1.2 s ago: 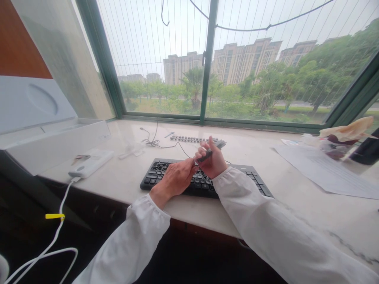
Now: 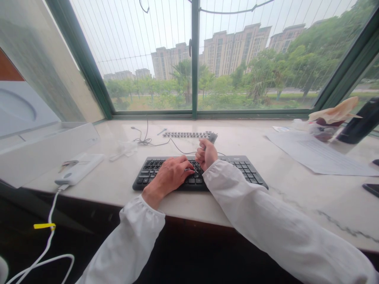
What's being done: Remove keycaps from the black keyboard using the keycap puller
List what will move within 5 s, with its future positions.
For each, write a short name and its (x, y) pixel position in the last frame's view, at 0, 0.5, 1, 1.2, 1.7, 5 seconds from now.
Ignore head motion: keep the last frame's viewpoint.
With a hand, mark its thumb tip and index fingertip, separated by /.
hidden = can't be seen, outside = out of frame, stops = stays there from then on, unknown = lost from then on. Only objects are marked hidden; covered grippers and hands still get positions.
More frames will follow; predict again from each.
gray keycap puller with brush: (208, 145) (205, 145) (208, 146) (208, 146) (204, 144) (195, 142)
left hand: (194, 172)/(192, 170) (193, 171)/(191, 170) (193, 171)/(190, 170) (193, 171)/(190, 170) (193, 172)/(192, 169) (186, 157)/(180, 152)
right hand: (199, 140)/(205, 147) (195, 140)/(202, 148) (198, 139)/(205, 149) (198, 140)/(205, 149) (193, 140)/(200, 148) (180, 143)/(186, 150)

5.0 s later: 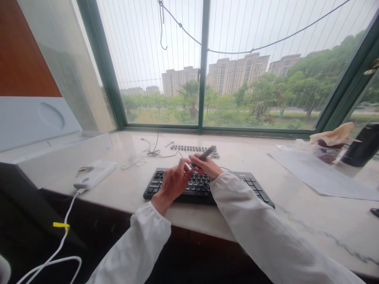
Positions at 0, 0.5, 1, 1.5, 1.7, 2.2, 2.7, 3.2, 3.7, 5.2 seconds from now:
gray keycap puller with brush: (203, 156) (220, 156) (221, 162) (217, 162) (216, 161) (213, 162) (208, 164) (211, 160) stops
black keycap: (191, 167) (200, 163) (210, 158) stops
left hand: (194, 169)/(189, 164) (200, 159)/(200, 155) (199, 181)/(198, 178) (200, 184)/(199, 183) (200, 184)/(197, 183) (198, 183)/(199, 184) (198, 183)/(201, 182) (201, 185)/(203, 183) (200, 183)/(201, 184) (200, 184)/(198, 181)
right hand: (190, 156)/(194, 163) (204, 157)/(206, 166) (203, 167)/(211, 175) (204, 169)/(209, 176) (204, 169)/(208, 177) (204, 168)/(207, 177) (200, 171)/(203, 178) (203, 167)/(207, 176) stops

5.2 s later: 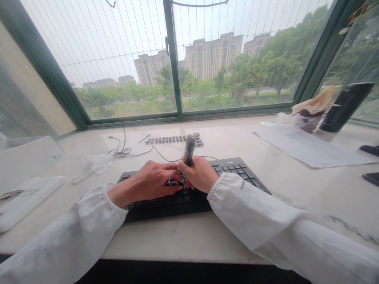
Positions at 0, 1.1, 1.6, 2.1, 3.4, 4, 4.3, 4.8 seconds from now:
gray keycap puller with brush: (189, 153) (181, 159) (177, 161) (176, 162) (165, 166) (185, 159) (189, 158) (178, 162)
left hand: (179, 187)/(177, 182) (178, 186)/(186, 180) (181, 185)/(185, 182) (182, 187)/(185, 184) (182, 187)/(180, 177) (179, 189)/(180, 186) (179, 188)/(181, 185) (180, 186)/(183, 184)
right hand: (180, 164)/(184, 176) (168, 176)/(177, 178) (182, 186)/(176, 178) (184, 186)/(177, 179) (181, 186)/(179, 184) (185, 187)/(180, 180) (185, 187)/(180, 179) (180, 187)/(180, 182)

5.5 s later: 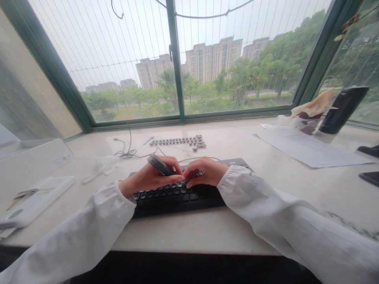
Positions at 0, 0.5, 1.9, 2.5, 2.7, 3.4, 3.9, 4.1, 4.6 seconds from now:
gray keycap puller with brush: (163, 167) (161, 171) (162, 169) (191, 165) (190, 156) (180, 159) (194, 155) (197, 156) (197, 152)
left hand: (184, 179)/(181, 178) (182, 185)/(181, 184) (180, 185)/(179, 182) (180, 178)/(176, 171) (179, 173)/(178, 175) (181, 189)/(179, 183) (185, 188)/(184, 184) (183, 195)/(186, 175) (176, 211)/(187, 165)
right hand: (187, 189)/(184, 182) (191, 197)/(184, 183) (184, 189)/(183, 184) (174, 178)/(178, 178) (176, 171)/(184, 178) (168, 157)/(177, 167) (176, 163)/(189, 172) (179, 165)/(190, 173) (183, 158)/(192, 169)

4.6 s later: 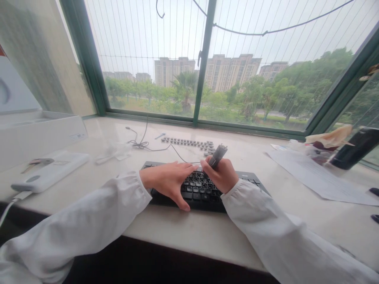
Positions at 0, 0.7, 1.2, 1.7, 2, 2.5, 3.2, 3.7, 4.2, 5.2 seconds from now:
gray keycap puller with brush: (216, 158) (210, 153) (207, 152) (207, 151) (206, 151) (205, 152) (205, 152) (202, 153) stops
left hand: (188, 210)/(202, 167) (202, 180)/(203, 166) (201, 174)/(200, 172) stops
right hand: (202, 160)/(208, 173) (199, 157)/(206, 168) (199, 159)/(201, 169) (201, 160)/(200, 167) (200, 158)/(199, 167) (196, 158)/(198, 166) (197, 159)/(199, 166) (195, 159)/(197, 163) (197, 158)/(198, 162) (197, 158)/(199, 161)

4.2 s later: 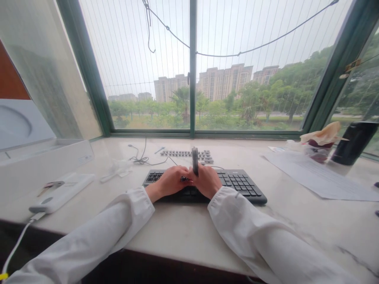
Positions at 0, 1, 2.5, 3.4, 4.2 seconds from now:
gray keycap puller with brush: (195, 163) (194, 163) (194, 166) (201, 160) (204, 154)
right hand: (191, 168)/(193, 172) (191, 168)/(194, 171) (190, 171)/(192, 171) (196, 165)/(196, 172) (200, 160)/(199, 165)

